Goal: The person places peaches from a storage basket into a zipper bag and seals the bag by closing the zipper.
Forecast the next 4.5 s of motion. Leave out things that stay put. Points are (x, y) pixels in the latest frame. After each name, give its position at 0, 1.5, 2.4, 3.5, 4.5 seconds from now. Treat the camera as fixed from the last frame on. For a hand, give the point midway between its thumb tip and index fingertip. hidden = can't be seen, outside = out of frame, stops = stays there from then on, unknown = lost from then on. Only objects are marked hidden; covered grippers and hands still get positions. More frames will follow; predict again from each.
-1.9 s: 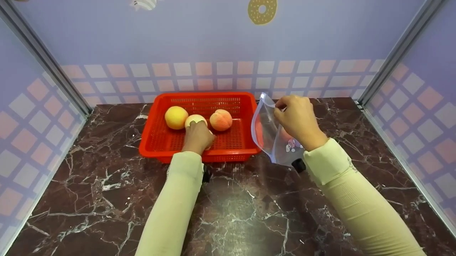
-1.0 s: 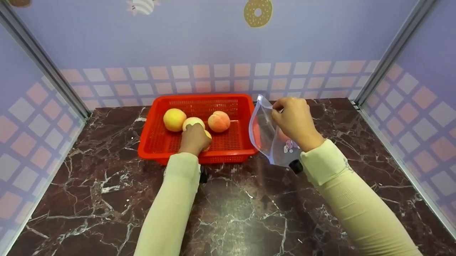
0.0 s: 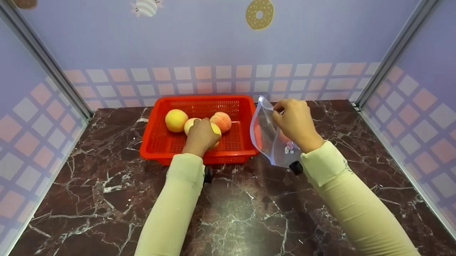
small yellow peach: (212, 133) (223, 129) (234, 127) (252, 125) (260, 129)
left hand: (212, 128) (223, 122) (234, 120) (252, 120) (260, 124)

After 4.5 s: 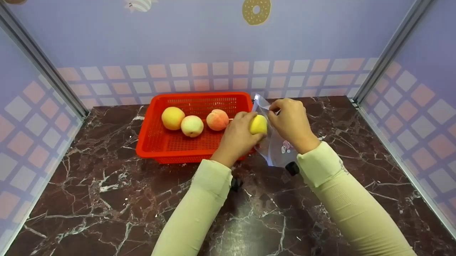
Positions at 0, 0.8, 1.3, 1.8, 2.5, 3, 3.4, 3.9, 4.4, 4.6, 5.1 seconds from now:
small yellow peach: (258, 126) (262, 123) (293, 156) stops
left hand: (258, 121) (262, 120) (255, 120) (245, 119) (226, 113) (214, 107) (203, 108) (196, 111) (191, 108) (191, 109) (189, 112)

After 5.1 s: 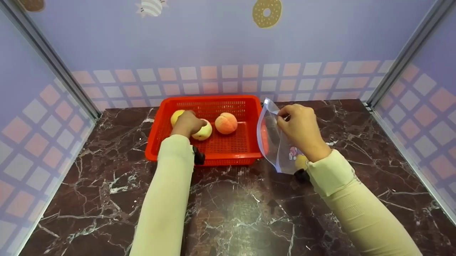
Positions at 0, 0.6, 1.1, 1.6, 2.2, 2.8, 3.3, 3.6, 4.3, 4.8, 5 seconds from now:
pale cream peach with pink blush: (202, 130) (202, 130) (203, 130) (204, 129) (206, 130) (210, 134) (208, 132) (207, 130) (219, 130) (228, 130) (236, 132)
left hand: (198, 115) (200, 120) (204, 123) (204, 122) (204, 124) (209, 128) (209, 130) (210, 128) (220, 120) (229, 120) (236, 123)

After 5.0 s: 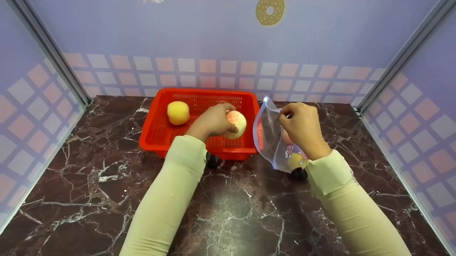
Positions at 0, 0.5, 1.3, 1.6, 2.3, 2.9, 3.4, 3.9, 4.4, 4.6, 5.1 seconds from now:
pale cream peach with pink blush: (234, 125) (247, 126) (257, 128) (261, 130) (265, 132) (275, 136) (285, 145) stops
left hand: (234, 117) (247, 120) (257, 122) (262, 124) (266, 127) (266, 124) (262, 123) (255, 121) (250, 117) (248, 115) (243, 109)

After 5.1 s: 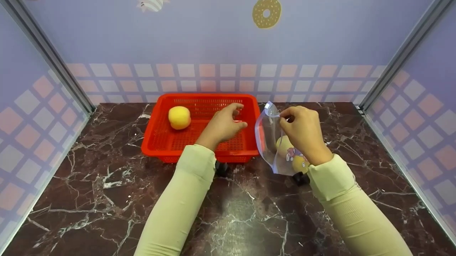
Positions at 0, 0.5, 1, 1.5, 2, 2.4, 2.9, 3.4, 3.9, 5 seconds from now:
left hand: (242, 112) (237, 107) (228, 103) (224, 103) (221, 104) (220, 105) (220, 107) (221, 107) (221, 110) (222, 113)

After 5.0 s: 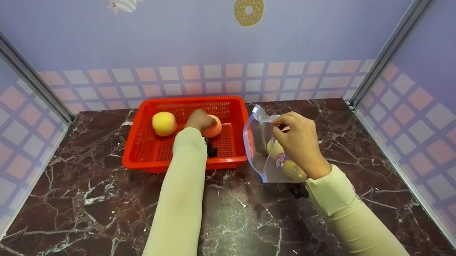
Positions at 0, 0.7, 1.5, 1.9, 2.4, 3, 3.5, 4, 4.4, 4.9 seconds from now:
pink-orange peach: (212, 127) (211, 123) (212, 121) (214, 121) (216, 124) (227, 130) (236, 134) (249, 139) (252, 140) (268, 162)
left hand: (209, 117) (208, 113) (211, 111) (212, 112) (214, 116) (225, 121) (235, 126) (247, 130) stops

